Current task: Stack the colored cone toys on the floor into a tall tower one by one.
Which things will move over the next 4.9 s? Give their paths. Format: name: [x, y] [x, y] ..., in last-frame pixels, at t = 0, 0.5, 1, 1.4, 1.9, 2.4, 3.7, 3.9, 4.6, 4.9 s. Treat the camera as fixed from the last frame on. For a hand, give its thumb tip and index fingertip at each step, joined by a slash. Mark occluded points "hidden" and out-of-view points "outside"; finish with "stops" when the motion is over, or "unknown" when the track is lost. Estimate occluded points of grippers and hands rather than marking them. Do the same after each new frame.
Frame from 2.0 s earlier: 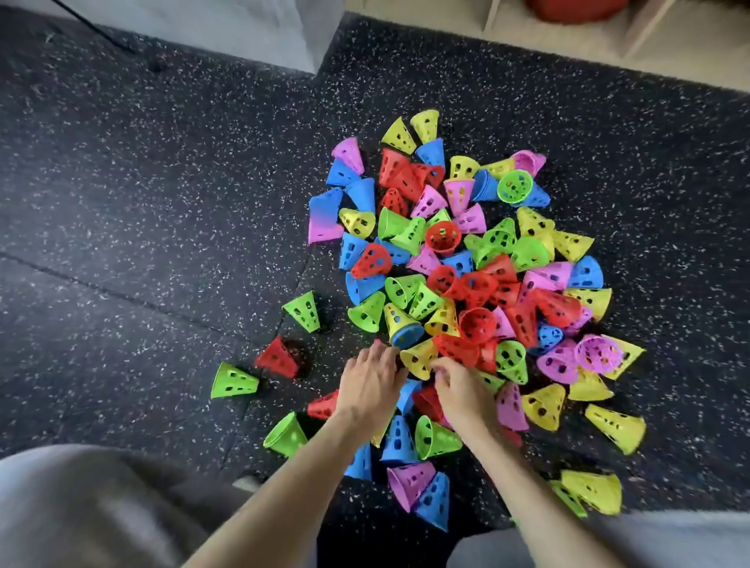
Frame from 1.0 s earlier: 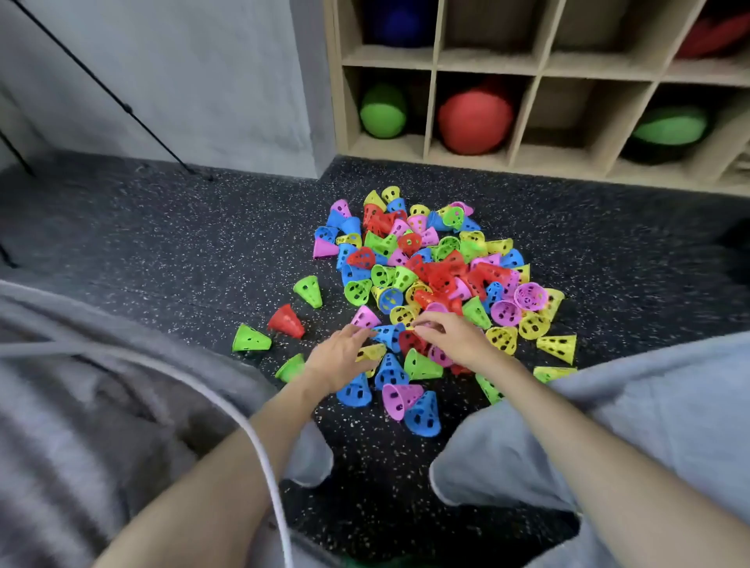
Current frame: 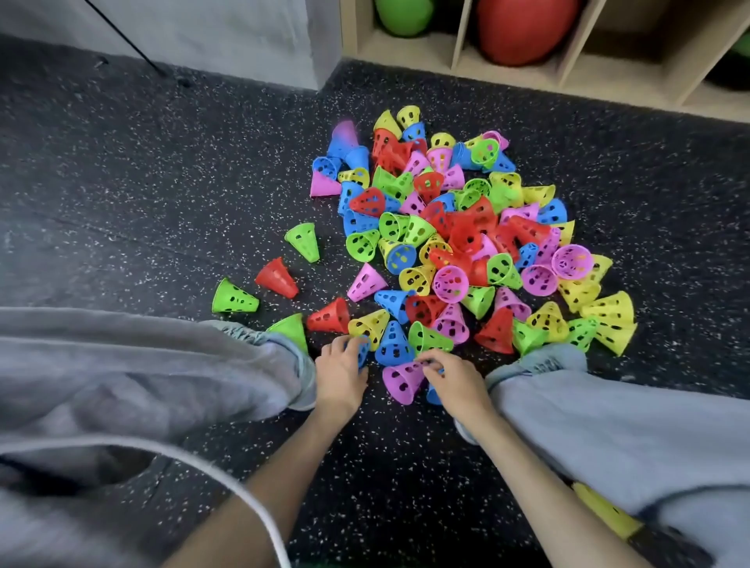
blue perforated cone: [362, 354] [359, 353] [350, 344] [347, 347] [351, 353] [383, 355] [436, 313] [431, 311] [438, 313] [443, 317]
pink perforated cone: [402, 381] [402, 381] [402, 381] [411, 377] [417, 347] [415, 348] hidden hidden hidden hidden
red perforated cone: [496, 333] [496, 333] [496, 333] [496, 333] [496, 333] [496, 333] [496, 333] [496, 330] [496, 311] [477, 293]
left hand: [364, 367]/[363, 339] [358, 370]/[349, 331] [372, 350]/[344, 314] [370, 352]/[340, 325] [366, 342]/[337, 332] [390, 351]/[369, 351] [450, 326]/[447, 287] [444, 322]/[435, 283] [450, 324]/[441, 282] [451, 329]/[441, 281]
right hand: [426, 365]/[417, 359] [428, 376]/[417, 369] [407, 400]/[394, 378] [423, 394]/[412, 359] [435, 361]/[431, 357] [429, 361]/[420, 373] [479, 332]/[472, 312] [490, 341]/[486, 321] [505, 314]/[502, 309] [499, 305]/[513, 287]

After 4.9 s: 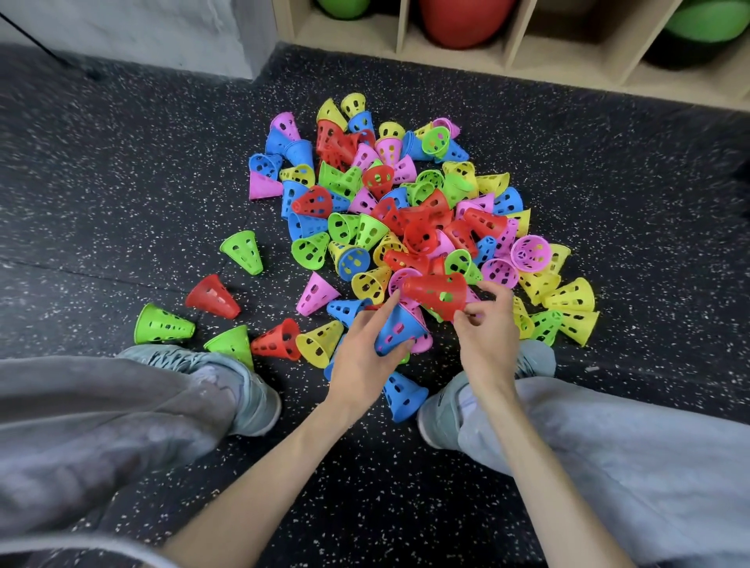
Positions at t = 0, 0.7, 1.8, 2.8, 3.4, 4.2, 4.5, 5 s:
blue perforated cone: [398, 329] [398, 326] [413, 338] [414, 335] [420, 329] [402, 329] [408, 330] hidden
red perforated cone: [437, 294] [414, 308] [434, 325] [434, 322] hidden hidden hidden hidden
green perforated cone: hidden hidden [374, 349] [362, 313] [385, 329] [388, 338] [389, 340] [379, 357]
left hand: [409, 342]/[394, 289] [408, 340]/[389, 293] [369, 369]/[374, 327] [377, 324]/[346, 308] [407, 335]/[370, 318] [409, 352]/[394, 306] [399, 347]/[384, 307] [330, 353]/[320, 316]
right hand: [458, 311]/[471, 290] [429, 323]/[414, 302] [434, 339]/[433, 317] [435, 336]/[433, 314] [425, 331]/[429, 311] [413, 338]/[402, 322] [408, 340]/[408, 322] [401, 353]/[403, 335]

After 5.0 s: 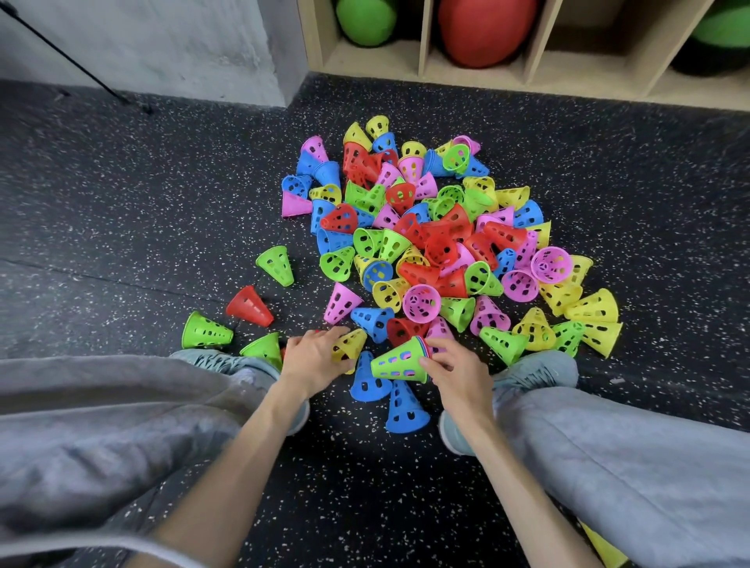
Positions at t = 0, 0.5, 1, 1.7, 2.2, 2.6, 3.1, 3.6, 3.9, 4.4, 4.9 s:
green perforated cone: [401, 362] [404, 344] [420, 348] hidden hidden hidden hidden hidden hidden hidden hidden
yellow perforated cone: [349, 348] [354, 308] [390, 330] [370, 378] [356, 410] [355, 429] [367, 430] stops
blue perforated cone: [405, 409] [405, 409] [405, 409] [405, 409] [405, 409] [405, 409] [405, 409] [411, 406] [408, 405] [416, 384] [456, 347]
left hand: [355, 358]/[346, 324] [359, 321]/[329, 301] [404, 353]/[369, 305] [372, 397]/[366, 360] [357, 428]/[356, 391] [346, 442]/[358, 407] [377, 433]/[363, 393] [362, 400]/[360, 385] [363, 399]/[361, 386] [368, 380]/[366, 368] [415, 345]/[418, 325]
right hand: [422, 359]/[424, 342] [424, 344]/[433, 330] [429, 348]/[438, 335] [400, 384]/[402, 376] [391, 410]/[383, 398] [382, 451]/[364, 418] [396, 427]/[380, 409] [427, 409]/[411, 393] [423, 405]/[411, 391] [427, 391]/[417, 377] [463, 361]/[454, 343]

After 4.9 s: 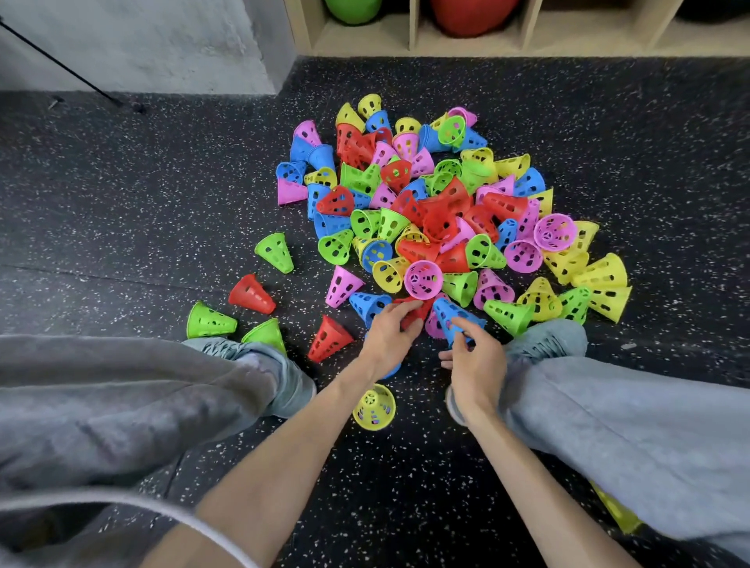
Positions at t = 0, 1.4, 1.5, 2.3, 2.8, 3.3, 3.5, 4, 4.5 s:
blue perforated cone: [457, 321] [434, 322] [430, 323] [426, 327] [421, 330] [417, 326] [419, 329] stops
red perforated cone: [411, 312] [404, 348] [407, 348] [410, 333] [405, 331] [401, 330] [403, 332] stops
left hand: [417, 322]/[419, 302] [396, 326]/[408, 326] [398, 324]/[409, 326] [433, 347]/[423, 308] [427, 342]/[415, 312] [422, 338]/[410, 308] [423, 340]/[410, 309] [429, 341]/[412, 306] [431, 340]/[418, 303]
right hand: [465, 335]/[456, 317] [459, 335]/[449, 308] [453, 336]/[443, 312] [440, 336]/[429, 321] [451, 334]/[440, 310] [438, 329]/[445, 299] [455, 324]/[449, 307] [454, 319]/[448, 307] [442, 330]/[427, 322]

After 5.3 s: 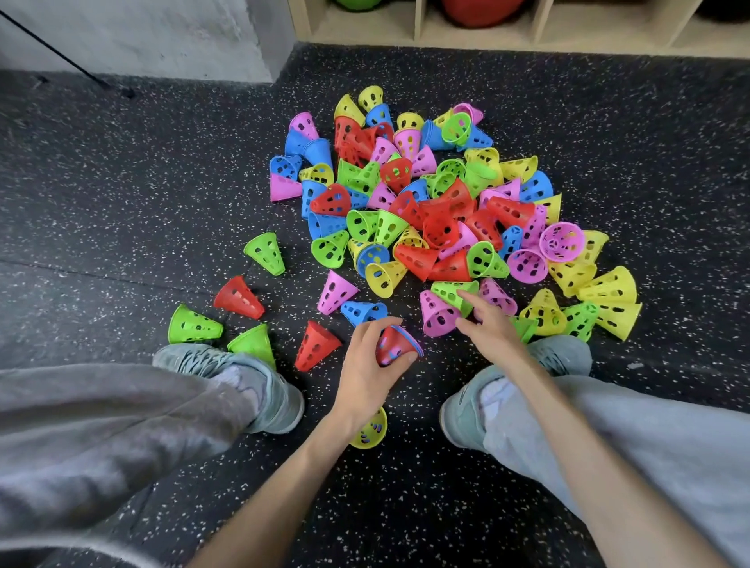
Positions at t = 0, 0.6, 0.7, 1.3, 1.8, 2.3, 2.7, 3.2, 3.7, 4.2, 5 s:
blue perforated cone: [409, 340] [415, 342] [414, 342] [422, 349] [422, 351] [418, 348] [417, 346] [418, 342] [410, 331] hidden hidden
red perforated cone: [394, 345] [401, 348] [401, 348] [407, 354] [408, 354] [406, 353] [404, 352] [406, 346] [398, 339] [404, 336] [348, 386]
green perforated cone: [455, 294] [444, 314] [431, 324] [429, 351] [427, 351] [423, 348] [421, 347] hidden hidden hidden hidden
yellow perforated cone: [543, 313] [543, 313] [543, 313] [543, 313] [537, 307] [537, 300] [469, 315] [417, 331] [415, 325] hidden hidden
left hand: [414, 356]/[401, 321] [419, 356]/[405, 323] [420, 356]/[405, 323] [427, 362]/[419, 327] [425, 362]/[419, 327] [424, 360]/[415, 327] [421, 358]/[410, 323] [426, 357]/[406, 319] [421, 349]/[401, 312] [415, 346]/[399, 309] [352, 393]/[328, 357]
right hand: [457, 318]/[456, 289] [470, 314]/[465, 298] [453, 323]/[447, 306] [437, 343]/[423, 337] [552, 315]/[528, 290] [525, 314]/[541, 294] [496, 313]/[484, 298] [430, 340]/[418, 332] [421, 342]/[413, 327] [433, 328]/[425, 320] [365, 405]/[377, 390]

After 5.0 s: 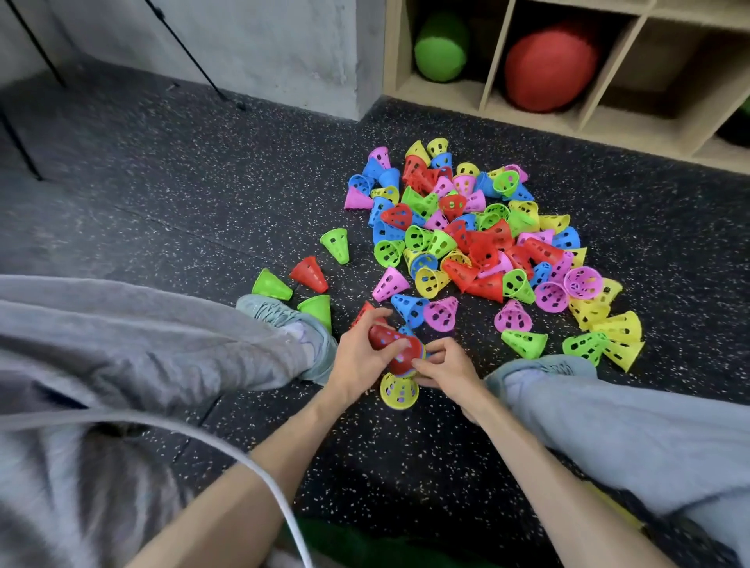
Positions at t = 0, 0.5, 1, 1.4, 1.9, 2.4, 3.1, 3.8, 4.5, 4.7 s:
red perforated cone: [397, 349] [403, 379] [401, 387] stops
blue perforated cone: [407, 333] [407, 333] [407, 333] [411, 336] [425, 326] [406, 308] [420, 303] [478, 306] [491, 283] [491, 284]
red perforated cone: [363, 314] [363, 314] [363, 314] [375, 317] [377, 322] [392, 328] [412, 320] [452, 321] [466, 299] [466, 299]
yellow perforated cone: [431, 282] [431, 282] [431, 282] [431, 282] [431, 282] [431, 282] [431, 282] [434, 279] [425, 321] [431, 327]
left hand: [409, 344]/[393, 315] [416, 382]/[409, 351] [414, 358]/[408, 353] [384, 323]/[388, 315] [393, 328]/[376, 300] [413, 335]/[392, 302] [422, 331]/[416, 295] [454, 292]/[442, 273] [423, 301]/[436, 302] [433, 307]/[443, 311]
right hand: [412, 362]/[423, 352] [417, 394]/[420, 388] [434, 371]/[426, 359] [418, 346]/[415, 336] [438, 340]/[432, 330] [420, 325]/[415, 317] [415, 323]/[414, 323] [470, 323]/[467, 322] [487, 302]/[483, 298] [486, 305]/[480, 300]

